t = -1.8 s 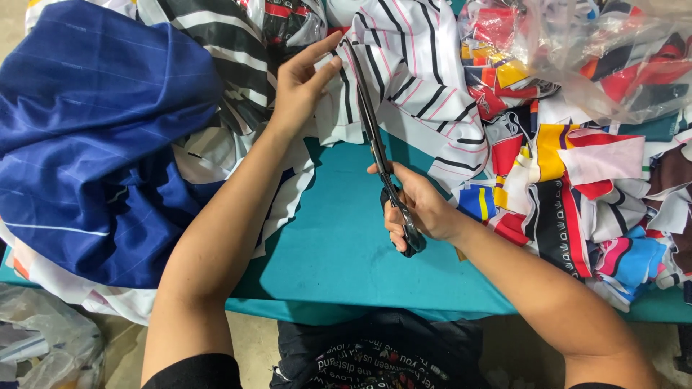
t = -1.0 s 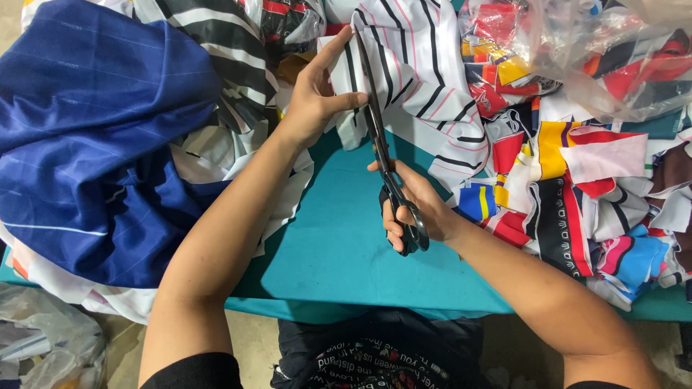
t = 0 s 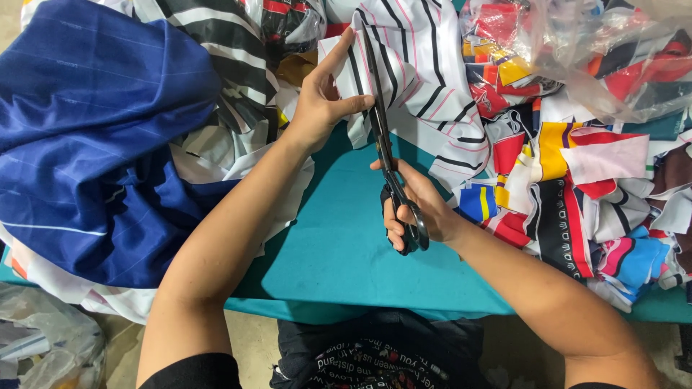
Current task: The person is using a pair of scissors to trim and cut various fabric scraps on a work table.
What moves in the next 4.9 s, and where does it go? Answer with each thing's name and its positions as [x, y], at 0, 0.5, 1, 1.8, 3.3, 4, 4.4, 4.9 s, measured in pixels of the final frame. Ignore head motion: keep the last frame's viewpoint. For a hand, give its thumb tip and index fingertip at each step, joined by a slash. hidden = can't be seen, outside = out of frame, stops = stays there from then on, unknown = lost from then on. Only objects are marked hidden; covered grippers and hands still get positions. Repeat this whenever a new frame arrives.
left hand: [369, 100]/[351, 33] [371, 102]/[351, 32] [372, 105]/[356, 35] [371, 105]/[351, 35] [370, 108]/[352, 34] [352, 82]/[347, 34] [352, 83]/[358, 45] [345, 91]/[353, 61]
right hand: [406, 214]/[373, 173] [397, 213]/[370, 173] [405, 211]/[373, 171] [408, 207]/[373, 170] [396, 209]/[372, 168] stops

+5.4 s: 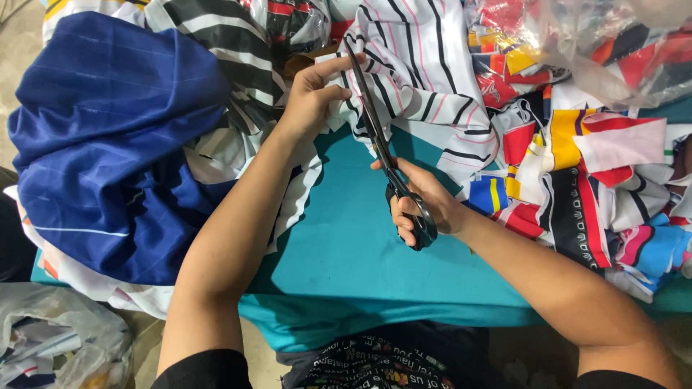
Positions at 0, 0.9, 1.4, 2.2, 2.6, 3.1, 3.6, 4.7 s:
left hand: [350, 90]/[360, 61] [358, 88]/[344, 34] [360, 95]/[347, 33] [361, 90]/[352, 30] [347, 65]/[354, 50] [352, 75]/[352, 45] [355, 88]/[358, 47] [361, 94]/[352, 34]
right hand: [404, 204]/[372, 171] [405, 204]/[374, 173] [408, 208]/[374, 173] [413, 200]/[377, 167] [417, 193]/[377, 165] [415, 196]/[374, 168] [412, 199]/[365, 168] [413, 205]/[376, 175]

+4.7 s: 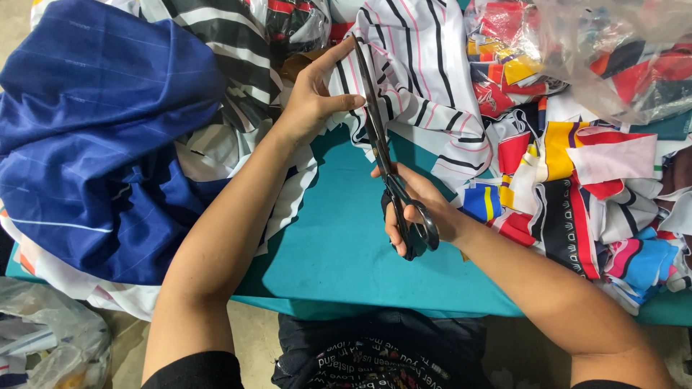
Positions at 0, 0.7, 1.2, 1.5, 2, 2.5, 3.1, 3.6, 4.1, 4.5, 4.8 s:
left hand: [360, 100]/[353, 39] [365, 111]/[355, 37] [363, 111]/[354, 36] [350, 76]/[353, 45] [359, 99]/[353, 37] [363, 105]/[351, 37] [351, 82]/[353, 39] [358, 99]/[349, 36] [359, 99]/[348, 32] [344, 72]/[341, 32] [347, 76]/[340, 33]
right hand: [409, 213]/[372, 181] [405, 213]/[374, 179] [394, 212]/[372, 176] [397, 212]/[372, 176] [406, 214]/[374, 176] [396, 215]/[374, 176] [391, 208]/[371, 172] [397, 214]/[372, 174] [397, 213]/[371, 174] [391, 214]/[368, 173] [397, 216]/[370, 176]

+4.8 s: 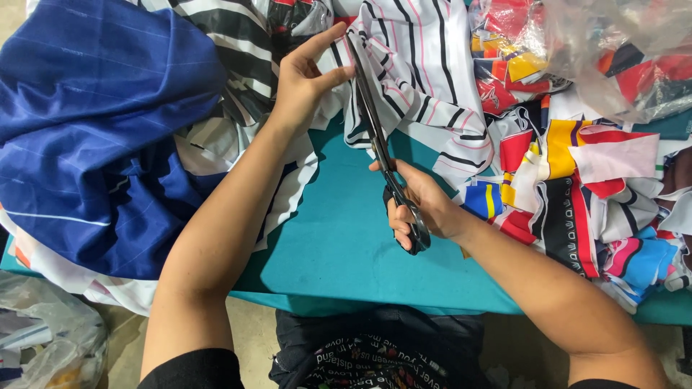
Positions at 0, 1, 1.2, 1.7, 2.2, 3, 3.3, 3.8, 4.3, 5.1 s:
left hand: [350, 71]/[343, 26] [359, 89]/[349, 25] [361, 91]/[349, 26] [361, 91]/[350, 24] [357, 84]/[345, 19] [358, 83]/[350, 22] [349, 72]/[344, 25] [359, 89]/[353, 21] [355, 83]/[352, 25] [346, 74]/[341, 21]

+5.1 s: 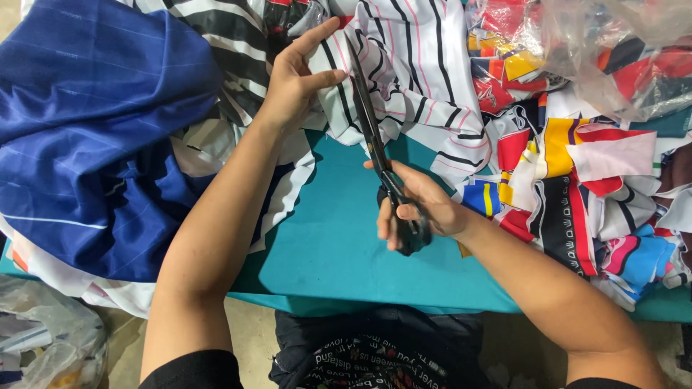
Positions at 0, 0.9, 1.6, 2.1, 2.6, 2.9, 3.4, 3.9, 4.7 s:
left hand: [344, 75]/[338, 22] [360, 96]/[352, 27] [365, 101]/[352, 25] [364, 102]/[351, 27] [364, 103]/[352, 27] [354, 78]/[350, 25] [358, 87]/[348, 24] [361, 94]/[348, 23] [362, 95]/[350, 24]
right hand: [398, 213]/[366, 168] [408, 213]/[372, 177] [403, 213]/[374, 177] [394, 212]/[372, 176] [387, 217]/[371, 172] [384, 216]/[370, 170] [392, 218]/[370, 171] [393, 215]/[372, 169] [383, 217]/[371, 170]

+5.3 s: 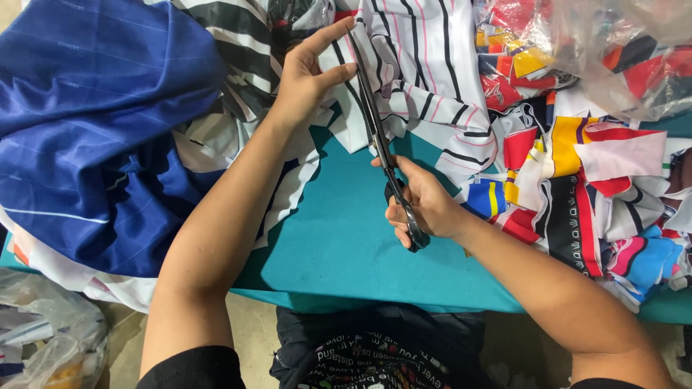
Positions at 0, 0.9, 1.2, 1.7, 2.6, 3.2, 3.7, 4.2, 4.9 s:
large black scissors: [382, 145] [382, 146] [382, 143] [375, 151] [399, 141] [396, 139] stops
left hand: [353, 66]/[352, 24] [361, 86]/[351, 17] [341, 52]/[349, 25] [352, 72]/[352, 30] [353, 74]/[354, 24] [358, 86]/[347, 18] [367, 98]/[351, 18] stops
right hand: [388, 215]/[371, 164] [380, 215]/[371, 166] [386, 212]/[371, 157] [397, 213]/[363, 166] [454, 193]/[396, 172] [429, 198]/[388, 170] [426, 200]/[386, 170] [427, 197]/[384, 168] [421, 196]/[384, 166]

